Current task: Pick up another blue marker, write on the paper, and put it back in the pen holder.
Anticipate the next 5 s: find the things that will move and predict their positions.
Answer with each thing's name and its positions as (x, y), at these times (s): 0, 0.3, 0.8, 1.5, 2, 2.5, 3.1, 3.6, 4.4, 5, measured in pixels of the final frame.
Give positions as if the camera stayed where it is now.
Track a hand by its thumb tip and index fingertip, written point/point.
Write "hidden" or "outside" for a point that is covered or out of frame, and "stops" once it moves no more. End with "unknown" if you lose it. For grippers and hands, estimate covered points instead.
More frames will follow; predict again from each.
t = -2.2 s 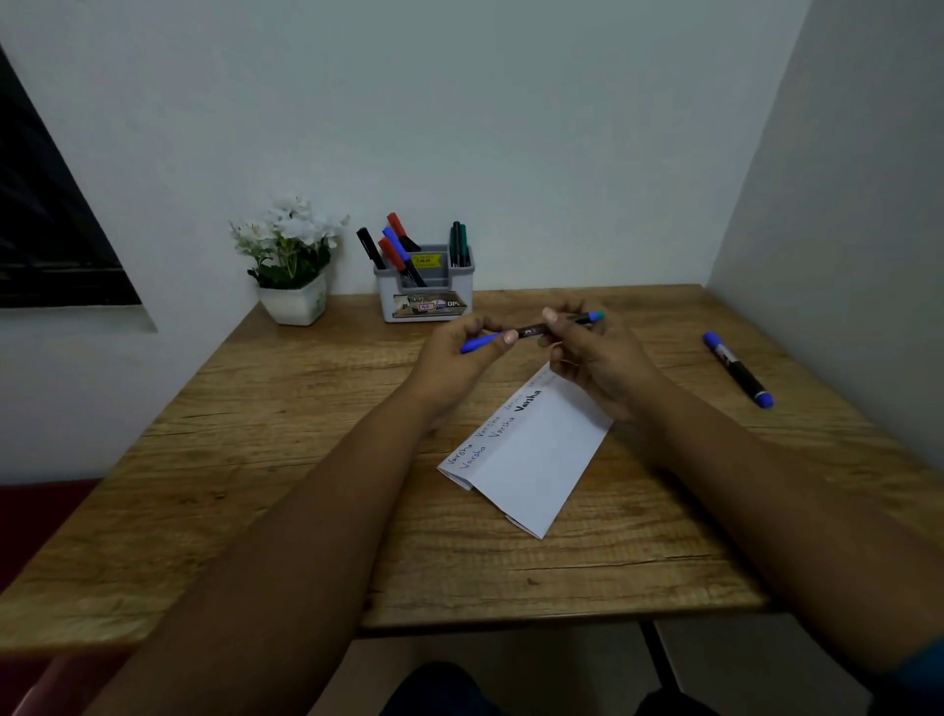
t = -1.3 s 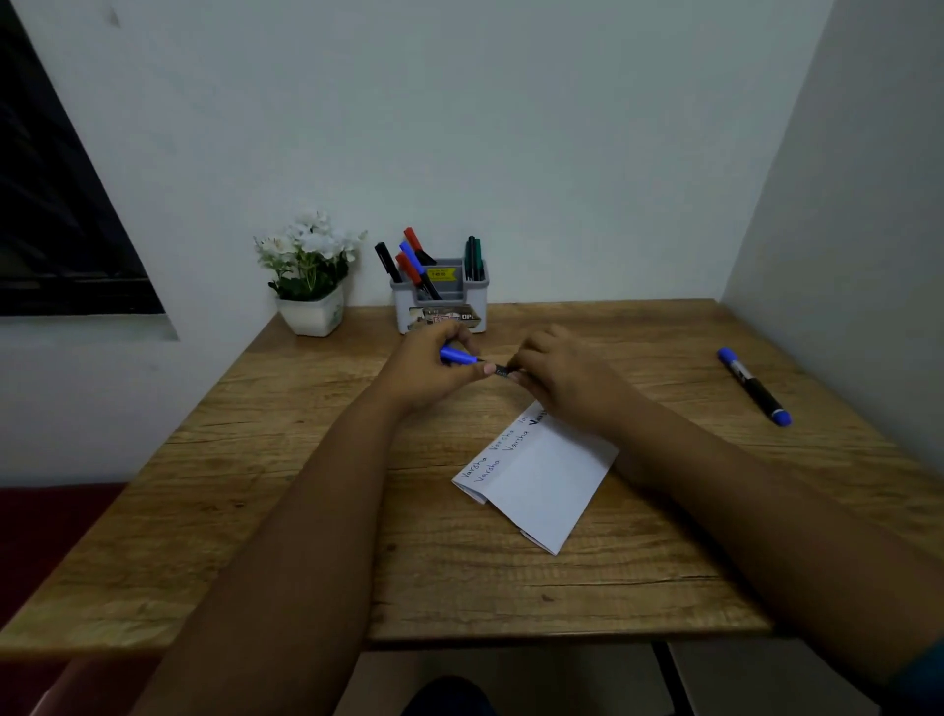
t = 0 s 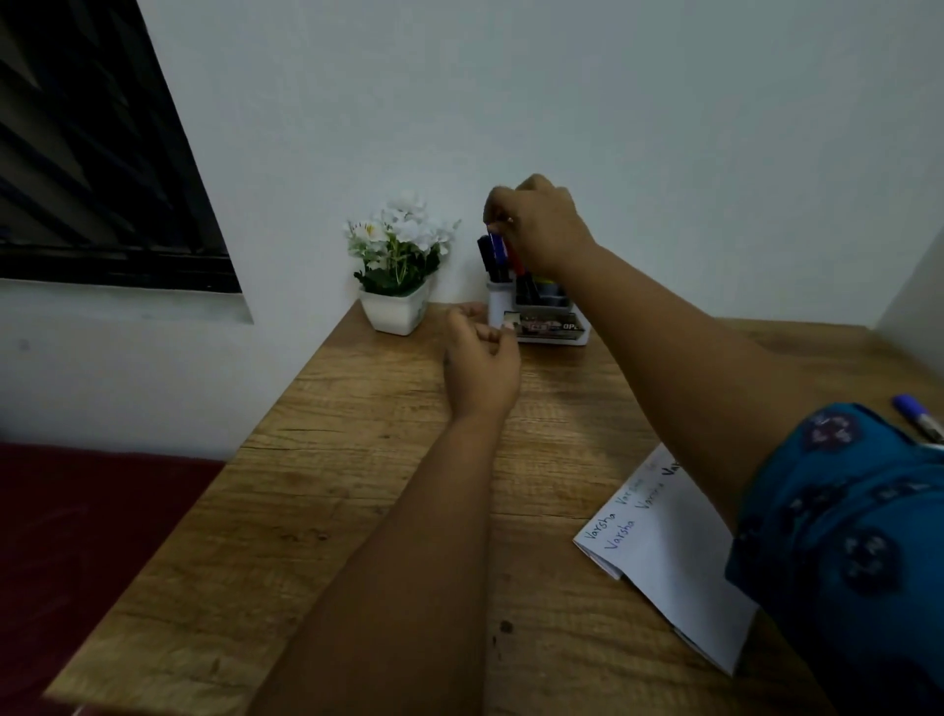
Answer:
thick black and blue marker with white label: (932, 431) (932, 431) (920, 427) (830, 402) (760, 383) (785, 373) (778, 405) stops
blue cap of the thick marker: (909, 406) (909, 406) (912, 405) (765, 409) (651, 412) (627, 444) (641, 441) stops
left hand: (506, 323)/(485, 311) (552, 320)/(542, 323) (760, 419)/(750, 423) (711, 433)/(699, 433) (734, 440)/(669, 432) (685, 491)/(694, 450) (699, 487)/(699, 439) stops
right hand: (499, 218)/(493, 215) (574, 215)/(552, 214) outside (721, 419)/(722, 418) (779, 386)/(770, 351) (787, 366)/(745, 396) (748, 433)/(739, 437) (740, 442)/(736, 446) stops

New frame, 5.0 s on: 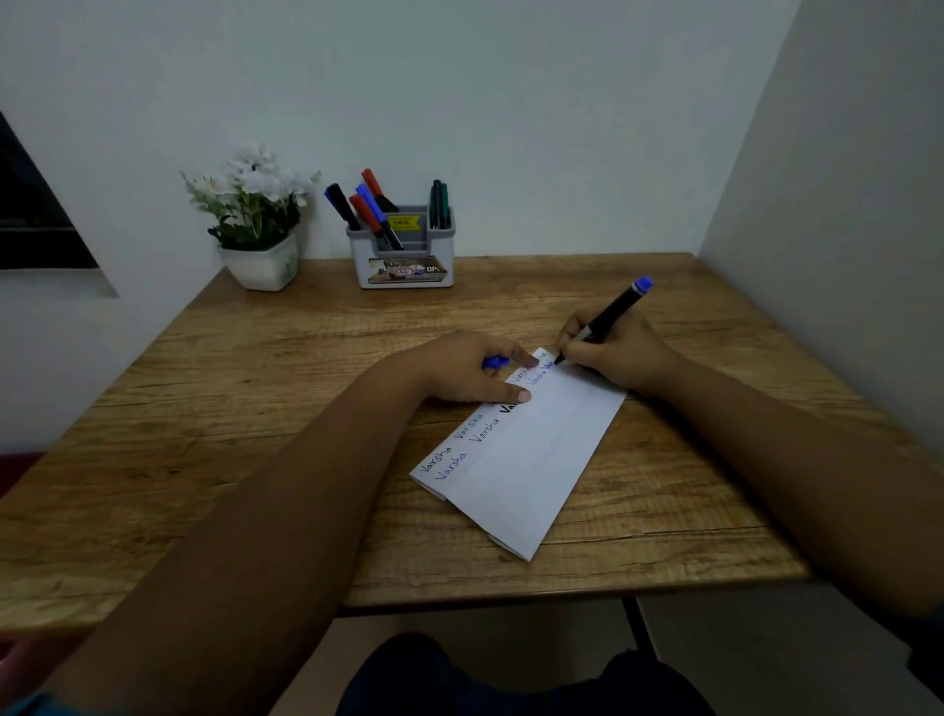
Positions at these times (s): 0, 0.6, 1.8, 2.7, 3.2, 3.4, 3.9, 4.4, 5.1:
thick black and blue marker with white label: (605, 319) (609, 315) (593, 285) (541, 307) (535, 304) (519, 302) (428, 274) (404, 273) (401, 185)
blue cap of the thick marker: (496, 362) (497, 363) (492, 300) (474, 305) (470, 300) (454, 287) (369, 254) (384, 228) (395, 155)
left hand: (528, 386)/(534, 351) (529, 388)/(536, 352) (494, 308)/(499, 311) (512, 301)/(506, 303) (498, 288)/(495, 301) (479, 275)/(480, 285) (395, 245)/(385, 245) (371, 246)/(377, 248) (386, 261)/(376, 258)
right hand: (566, 349)/(562, 350) (569, 338)/(568, 345) (586, 262)/(555, 281) (532, 312)/(524, 297) (531, 313)/(538, 290) (517, 309)/(517, 309) (446, 278)/(454, 292) (418, 293)/(383, 187) (416, 182)/(391, 133)

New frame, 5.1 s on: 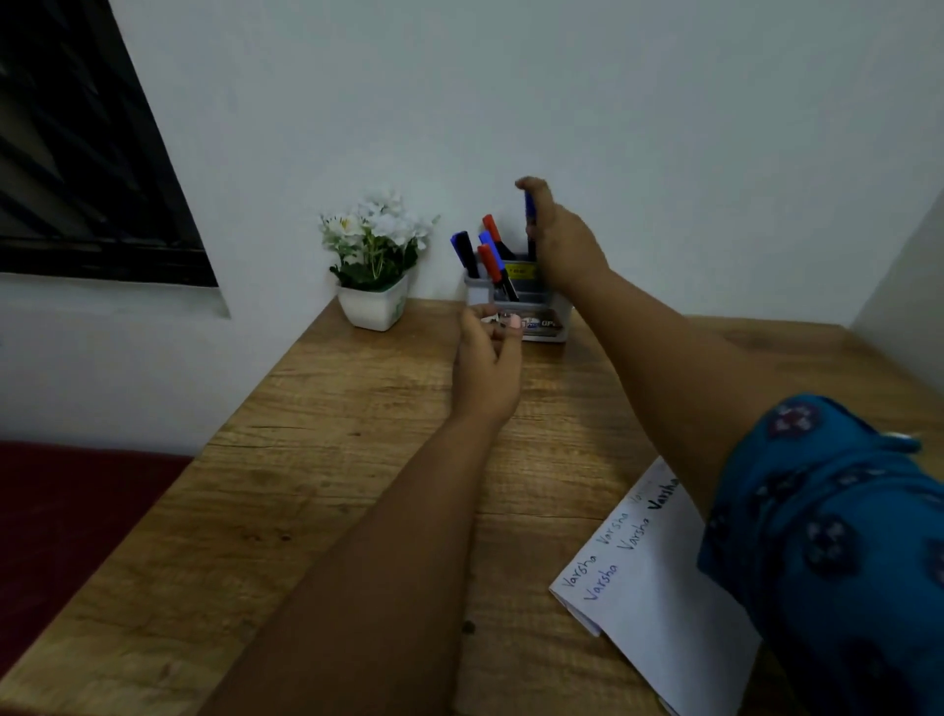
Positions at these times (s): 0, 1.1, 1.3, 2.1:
thick black and blue marker with white label: (531, 236) (542, 258) stops
blue cap of the thick marker: (529, 205) (533, 244) stops
folded white paper with writing: (664, 590) (684, 572) (668, 562) (701, 509)
left hand: (511, 317)/(499, 311) (608, 416)/(616, 392) (649, 448)/(637, 436) (604, 466)/(588, 391)
right hand: (540, 231)/(523, 181) (705, 475)/(672, 446) (696, 484)/(663, 440) (750, 430)/(759, 409)

